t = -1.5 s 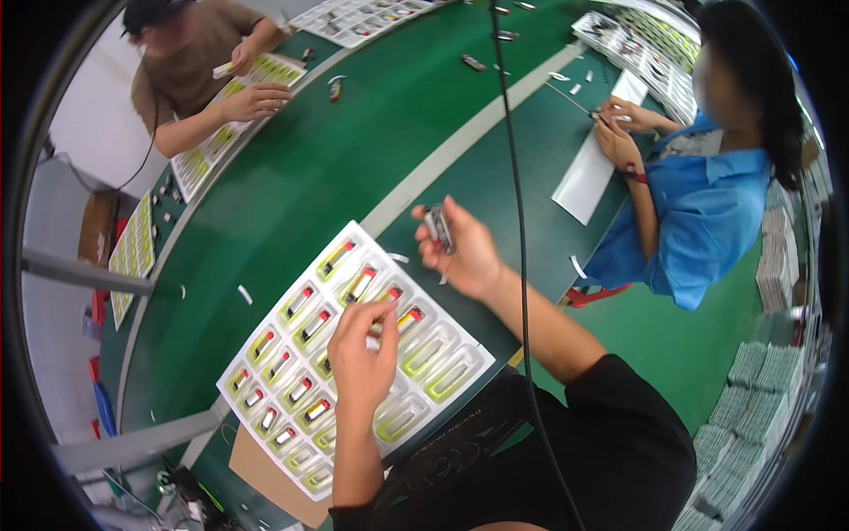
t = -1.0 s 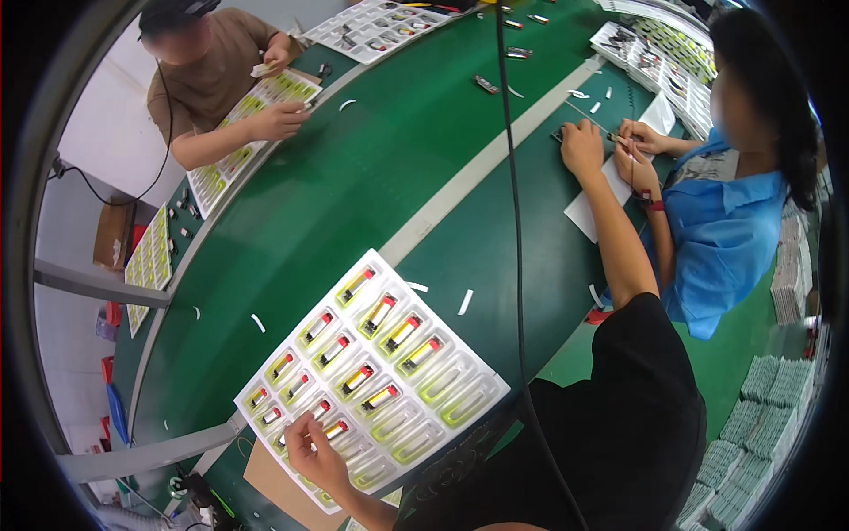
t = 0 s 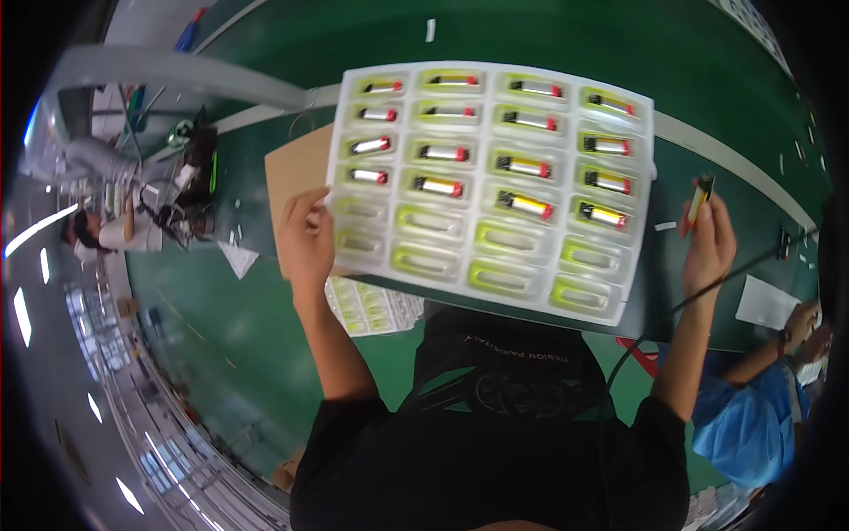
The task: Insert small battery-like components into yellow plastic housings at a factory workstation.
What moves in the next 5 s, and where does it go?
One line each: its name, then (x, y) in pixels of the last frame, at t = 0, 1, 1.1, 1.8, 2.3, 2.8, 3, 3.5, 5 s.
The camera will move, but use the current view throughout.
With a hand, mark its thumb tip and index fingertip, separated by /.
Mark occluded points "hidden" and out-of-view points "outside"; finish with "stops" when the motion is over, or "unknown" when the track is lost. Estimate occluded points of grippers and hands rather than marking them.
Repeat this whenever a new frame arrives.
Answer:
silver battery module with red tip: (698, 202) (494, 169) (514, 160) (562, 210) (552, 214) (581, 190) (559, 186) (561, 210) (544, 201)
yellow translucent plastic housing: (361, 210) (467, 198) (452, 204) (472, 209) (466, 208) (501, 203) (528, 221) (517, 215) (533, 204)
left hand: (324, 214)/(327, 196) (430, 169)/(449, 150) (442, 169)/(461, 154) (516, 239)/(524, 195) (510, 224)/(513, 193) (481, 192)/(478, 130) (518, 193)/(520, 164) (521, 240)/(516, 181) (525, 234)/(518, 187)
right hand: (703, 201)/(694, 179) (524, 213)/(513, 169) (543, 207)/(528, 167) (567, 229)/(545, 199) (556, 236)/(537, 206) (579, 225)/(578, 180) (562, 217)/(562, 176) (570, 241)/(586, 202) (546, 212)/(563, 170)

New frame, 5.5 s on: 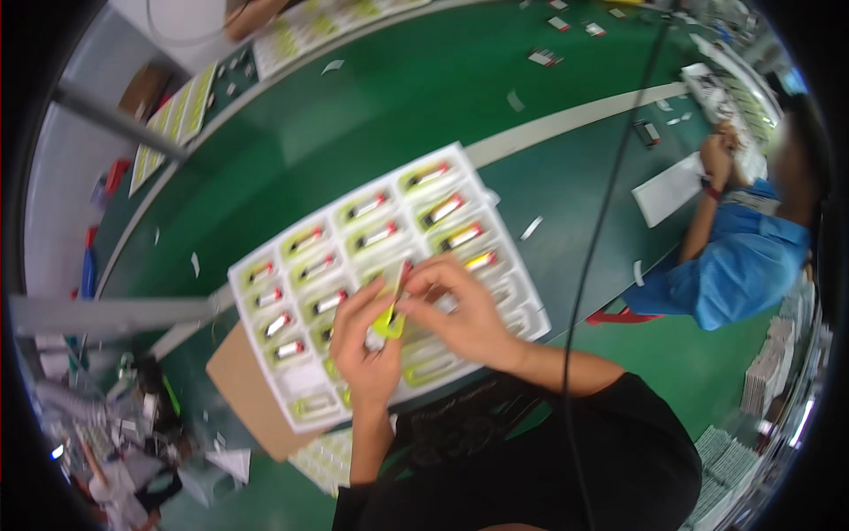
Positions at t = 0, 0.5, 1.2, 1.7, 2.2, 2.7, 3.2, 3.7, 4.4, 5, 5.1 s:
silver battery module with red tip: (397, 297) (394, 285) (422, 300) (422, 298) (432, 284) (397, 336) (309, 383) (302, 379) stops
silver battery module with red tip: (544, 58) (544, 58) (544, 58) (544, 58) (544, 58) (544, 58) (544, 58) (544, 58) (459, 64) (624, 127) (631, 132)
yellow translucent plastic housing: (394, 301) (391, 288) (418, 296) (422, 294) (431, 280) (400, 344) (306, 381) (302, 379) stops
left hand: (402, 314)/(390, 296) (397, 299)/(386, 275) (408, 313)/(402, 281) (415, 294)/(411, 273) (415, 288)/(402, 267) (393, 326)/(361, 303) (296, 387)/(284, 374) (287, 381)/(282, 374) (299, 374)/(297, 367) (329, 317)/(330, 311) (330, 316)/(331, 310)
right hand: (406, 306)/(408, 281) (415, 276)/(404, 252) (441, 309)/(446, 254) (438, 293)/(439, 273) (434, 288)/(444, 263) (418, 344)/(406, 321) (455, 256)/(450, 233) (496, 82)/(499, 70) (455, 82)/(468, 74) (614, 139)/(618, 137) (617, 143)/(622, 141)

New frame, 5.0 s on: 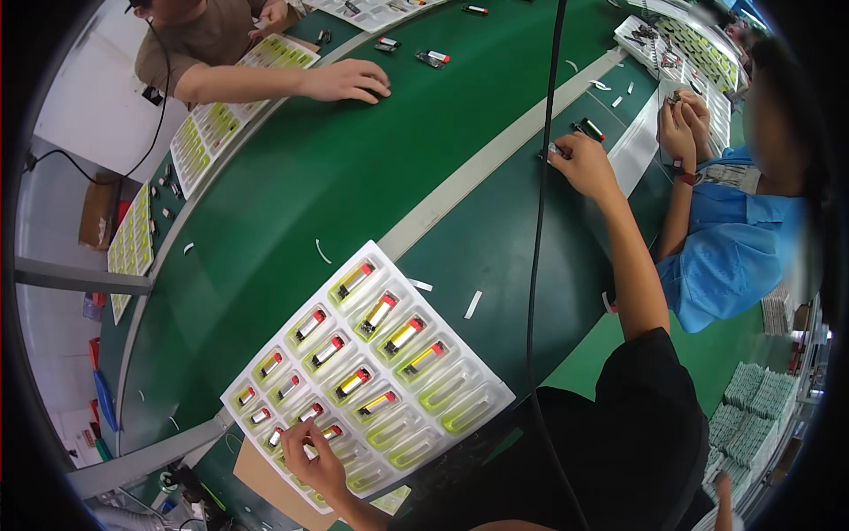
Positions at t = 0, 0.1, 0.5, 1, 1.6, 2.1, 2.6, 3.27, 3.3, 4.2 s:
silver battery module with red tip: (432, 57) (432, 57) (432, 57) (410, 65) (540, 156) (547, 196) hidden hidden hidden (553, 193)
silver battery module with red tip: (475, 9) (475, 9) (475, 9) (475, 9) (475, 9) (475, 9) (475, 9) (373, 75) (366, 92) (352, 442)
yellow translucent plastic housing: (349, 450) (349, 450) (349, 450) (349, 450) (349, 450) (349, 450) (349, 450) (349, 450) (349, 450) (333, 458)
left hand: (311, 430)/(310, 425) (312, 429)/(311, 424) (318, 439)/(315, 434) (328, 457)/(326, 454) (328, 439)/(325, 434) (323, 438)/(321, 433) (294, 457)/(294, 454) (307, 477)/(306, 473) (305, 474)/(300, 469) (337, 469)/(322, 454)
right hand: (548, 156)/(554, 149) (554, 157)/(560, 150) (454, 86)/(459, 78) (415, 71)/(427, 61) (528, 157)/(531, 148) (538, 191)/(552, 176) (452, 46)/(461, 34) (393, 64)/(390, 68) (386, 88)/(384, 88) (371, 448)/(353, 425)

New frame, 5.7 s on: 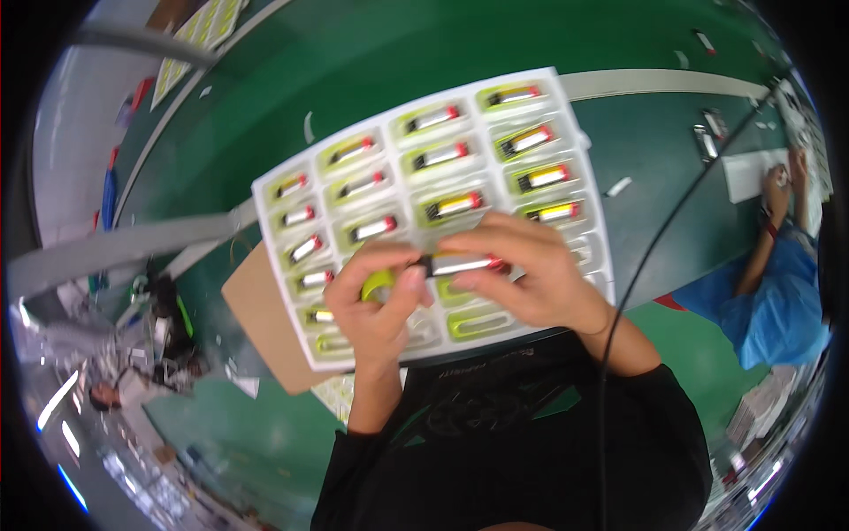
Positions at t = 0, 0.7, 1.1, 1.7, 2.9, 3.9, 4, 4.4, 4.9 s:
silver battery module with red tip: (463, 264) (453, 272) (436, 264) (430, 265) (436, 245) (454, 262) (453, 256) (460, 281) (431, 320)
yellow translucent plastic housing: (381, 284) (378, 283) (375, 284) (421, 255) (447, 244) (454, 255) (453, 246) (463, 280) (450, 322)
left hand: (414, 271)/(408, 256) (401, 267)/(400, 249) (402, 261)/(398, 245) (411, 282)/(359, 225) (440, 275)/(404, 235) (442, 265)/(437, 242) (444, 259)/(437, 238) (454, 289)/(447, 259) (438, 289)/(388, 263)
right hand: (459, 283)/(446, 242) (488, 271)/(454, 242) (479, 269)/(451, 243) (480, 260)/(470, 219) (463, 235)/(466, 202) (471, 258)/(465, 240) (472, 254)/(467, 237) (495, 286)/(479, 249) (470, 329)/(461, 314)

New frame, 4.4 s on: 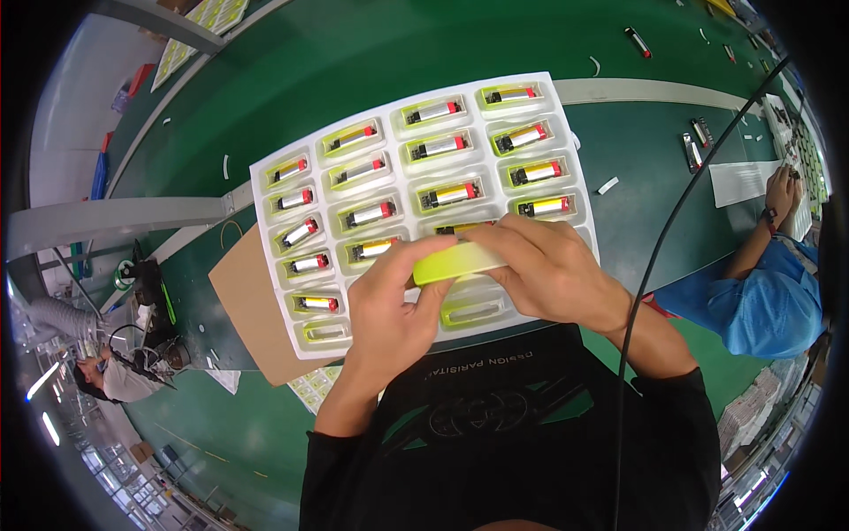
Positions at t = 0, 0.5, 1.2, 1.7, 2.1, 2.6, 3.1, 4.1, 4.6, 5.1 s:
silver battery module with red tip: (459, 258) (432, 285) (381, 294) (390, 289) hidden hidden hidden hidden hidden hidden
silver battery module with red tip: (638, 42) (638, 42) (638, 42) (607, 37) (557, 59) (525, 181) (496, 225) (465, 246) (452, 235) (472, 231)
yellow translucent plastic housing: (459, 262) (438, 295) (379, 293) (389, 287) hidden hidden hidden hidden hidden hidden
yellow translucent plastic housing: (465, 272) (465, 272) (465, 272) (465, 272) (465, 272) (442, 250) (451, 233) (464, 256) (467, 234) (485, 213)
left hand: (450, 270)/(445, 240) (437, 266)/(392, 235) (369, 300)/(360, 282) (381, 301)/(364, 283) (451, 293)/(449, 266) (438, 257)/(442, 221) (427, 254)/(435, 199) (474, 282)/(458, 227) (475, 259)/(462, 211) (463, 233)/(462, 217)
right hand: (490, 269)/(477, 231) (470, 301)/(466, 275) (533, 186)/(541, 170) (614, 56)/(622, 53) (570, 73)/(563, 69) (532, 196)/(494, 185) (510, 266)/(501, 218) (512, 272)/(501, 233) (508, 232)/(504, 198) (494, 214)/(485, 195)

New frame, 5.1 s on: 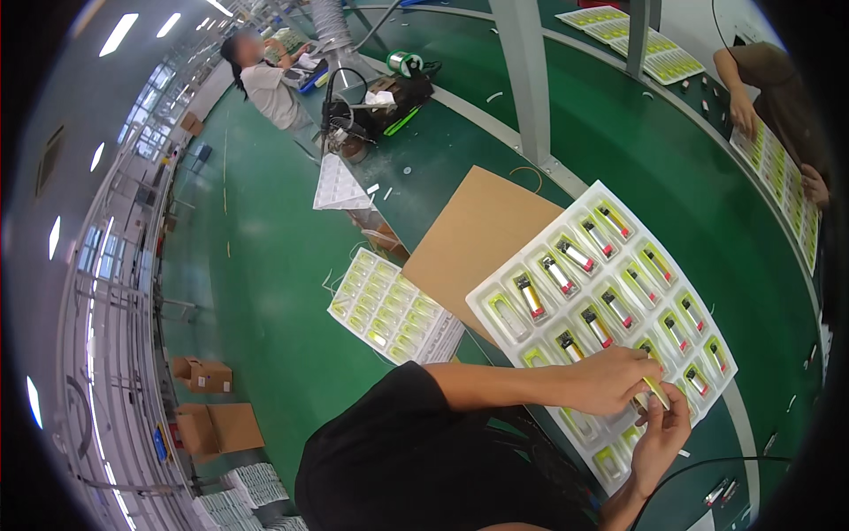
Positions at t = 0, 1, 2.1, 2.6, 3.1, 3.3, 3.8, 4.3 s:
silver battery module with red tip: (654, 394) (631, 389) (602, 408) (589, 401) stops
silver battery module with red tip: (776, 432) (776, 432) (776, 432) (776, 432) (776, 432) (761, 412) (740, 410) (759, 451)
yellow translucent plastic housing: (655, 392) (635, 387) (596, 403) (587, 396) stops
yellow translucent plastic housing: (633, 444) (633, 444) (633, 444) (633, 444) (633, 444) (633, 444) (644, 425) (658, 400)
left hand: (644, 388)/(651, 380) (611, 390)/(622, 373) (598, 402)/(616, 387) (590, 398)/(607, 384) (594, 387)/(600, 385) (596, 387)/(605, 384) (626, 446)/(640, 448) (644, 418)/(671, 381)
right hand: (654, 397)/(661, 384) (633, 397)/(639, 388) (614, 421)/(630, 411) (606, 418)/(621, 412) (647, 413)/(655, 412) (754, 406)/(761, 409) (744, 406)/(737, 390) (675, 434)/(694, 402)

